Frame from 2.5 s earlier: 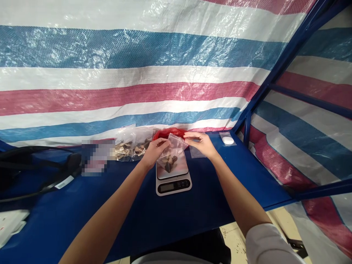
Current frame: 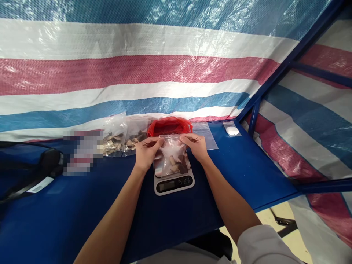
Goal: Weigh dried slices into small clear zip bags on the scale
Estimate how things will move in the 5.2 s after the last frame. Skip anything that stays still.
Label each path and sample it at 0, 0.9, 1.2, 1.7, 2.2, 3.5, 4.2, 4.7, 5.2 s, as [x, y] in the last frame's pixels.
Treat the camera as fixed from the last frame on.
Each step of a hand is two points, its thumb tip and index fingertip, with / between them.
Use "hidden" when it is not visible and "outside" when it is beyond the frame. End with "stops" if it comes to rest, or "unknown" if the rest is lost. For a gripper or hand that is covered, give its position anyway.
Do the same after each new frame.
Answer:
small clear zip bag: [173, 155] [172, 156] [172, 158] [172, 159] [172, 160] [172, 159] [173, 156] [167, 147] [142, 130]
left hand: [164, 140]/[163, 141] [167, 142]/[166, 141] [167, 142]/[166, 142] [168, 143]/[166, 143] [170, 145]/[168, 144] [167, 143]/[166, 143] [166, 142]/[166, 146] [152, 135]/[155, 134] [119, 134]/[122, 129]
right hand: [180, 137]/[179, 139] [176, 140]/[176, 142] [174, 142]/[175, 143] [176, 142]/[175, 143] [176, 145]/[174, 147] [176, 143]/[176, 144] [181, 140]/[179, 142] [170, 142]/[169, 138] [146, 122]/[146, 121]

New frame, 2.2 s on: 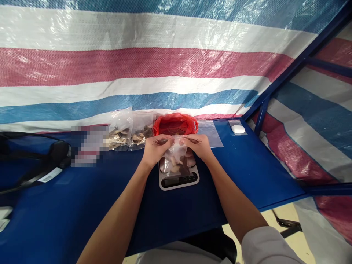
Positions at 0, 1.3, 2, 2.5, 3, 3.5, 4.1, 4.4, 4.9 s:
small clear zip bag: [177, 156] [177, 155] [178, 152] [172, 142] [148, 125] [141, 129] stops
left hand: [176, 140]/[173, 139] [174, 138]/[172, 139] [173, 137]/[172, 141] [159, 129]/[161, 128] [126, 127]/[129, 122] [124, 131]/[128, 126] [126, 133]/[129, 126] [125, 132]/[129, 126] [142, 152]/[145, 142]
right hand: [182, 140]/[180, 143] [182, 139]/[181, 140] [187, 136]/[184, 137] [176, 137]/[175, 133] [153, 116]/[153, 116] [145, 120]/[143, 119] [130, 137]/[129, 129] [130, 134]/[131, 126] [172, 134]/[168, 130]

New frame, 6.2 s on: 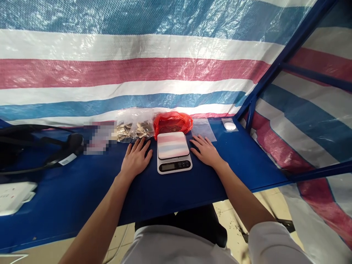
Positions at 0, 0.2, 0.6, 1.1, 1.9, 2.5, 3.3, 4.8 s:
small clear zip bag: [143, 125] [143, 125] [143, 125] [143, 125] [141, 124] [137, 119] [162, 135] [161, 136]

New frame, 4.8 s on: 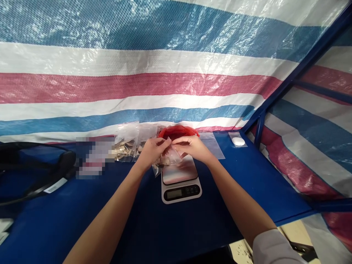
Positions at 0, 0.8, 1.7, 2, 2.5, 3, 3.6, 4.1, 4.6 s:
small clear zip bag: [167, 155] [167, 155] [167, 156] [168, 155] [168, 156] [169, 155] [172, 142] [171, 131] [174, 128]
left hand: [174, 139]/[172, 149] [173, 145]/[169, 150] [164, 148]/[161, 150] [173, 154]/[171, 140] [176, 155]/[175, 142] [175, 157]/[172, 147] [169, 148]/[164, 143] [169, 132]/[161, 126] [167, 124]/[163, 122]
right hand: [173, 148]/[170, 146] [175, 143]/[177, 147] [179, 147]/[179, 149] [179, 147]/[179, 152] [173, 148]/[175, 152] [174, 149]/[173, 150] [186, 136]/[185, 133] [183, 125]/[181, 126] [182, 127]/[182, 128]

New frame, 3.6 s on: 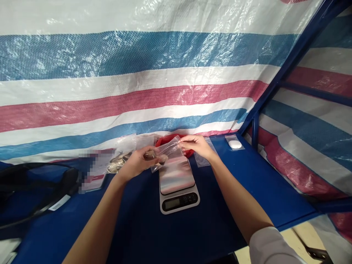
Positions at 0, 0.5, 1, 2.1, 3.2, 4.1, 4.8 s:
small clear zip bag: [167, 153] [166, 142] [169, 138] [169, 136] [166, 139] [171, 161] [163, 171]
left hand: [164, 159]/[160, 153] [164, 143]/[157, 137] [161, 136]/[158, 132] [164, 125]/[161, 129] [160, 130]/[156, 132] [156, 155]/[157, 153] [176, 155]/[175, 153]
right hand: [180, 145]/[179, 142] [177, 134]/[176, 135] [178, 136]/[178, 136] [178, 138]/[178, 138] [175, 136]/[175, 137] [184, 151]/[183, 151] [177, 158]/[175, 156]

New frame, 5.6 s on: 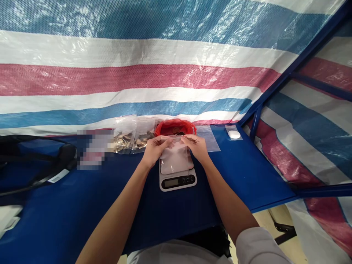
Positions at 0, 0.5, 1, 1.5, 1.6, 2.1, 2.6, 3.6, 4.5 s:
small clear zip bag: [174, 153] [174, 154] [177, 153] [200, 143] [203, 141] [204, 137] stops
left hand: [174, 140]/[172, 142] [172, 141]/[170, 143] [173, 137]/[173, 144] [192, 140]/[194, 135] [199, 143]/[202, 138] [209, 155]/[207, 150] [210, 154]/[207, 150] [200, 150]/[198, 145] [154, 165]/[154, 154]
right hand: [181, 138]/[180, 139] [178, 140]/[178, 140] [184, 138]/[182, 140] [209, 129]/[206, 129] [211, 126]/[209, 127] [206, 125]/[206, 127] [205, 130]/[201, 128] [204, 137]/[199, 133] [194, 160]/[190, 150]

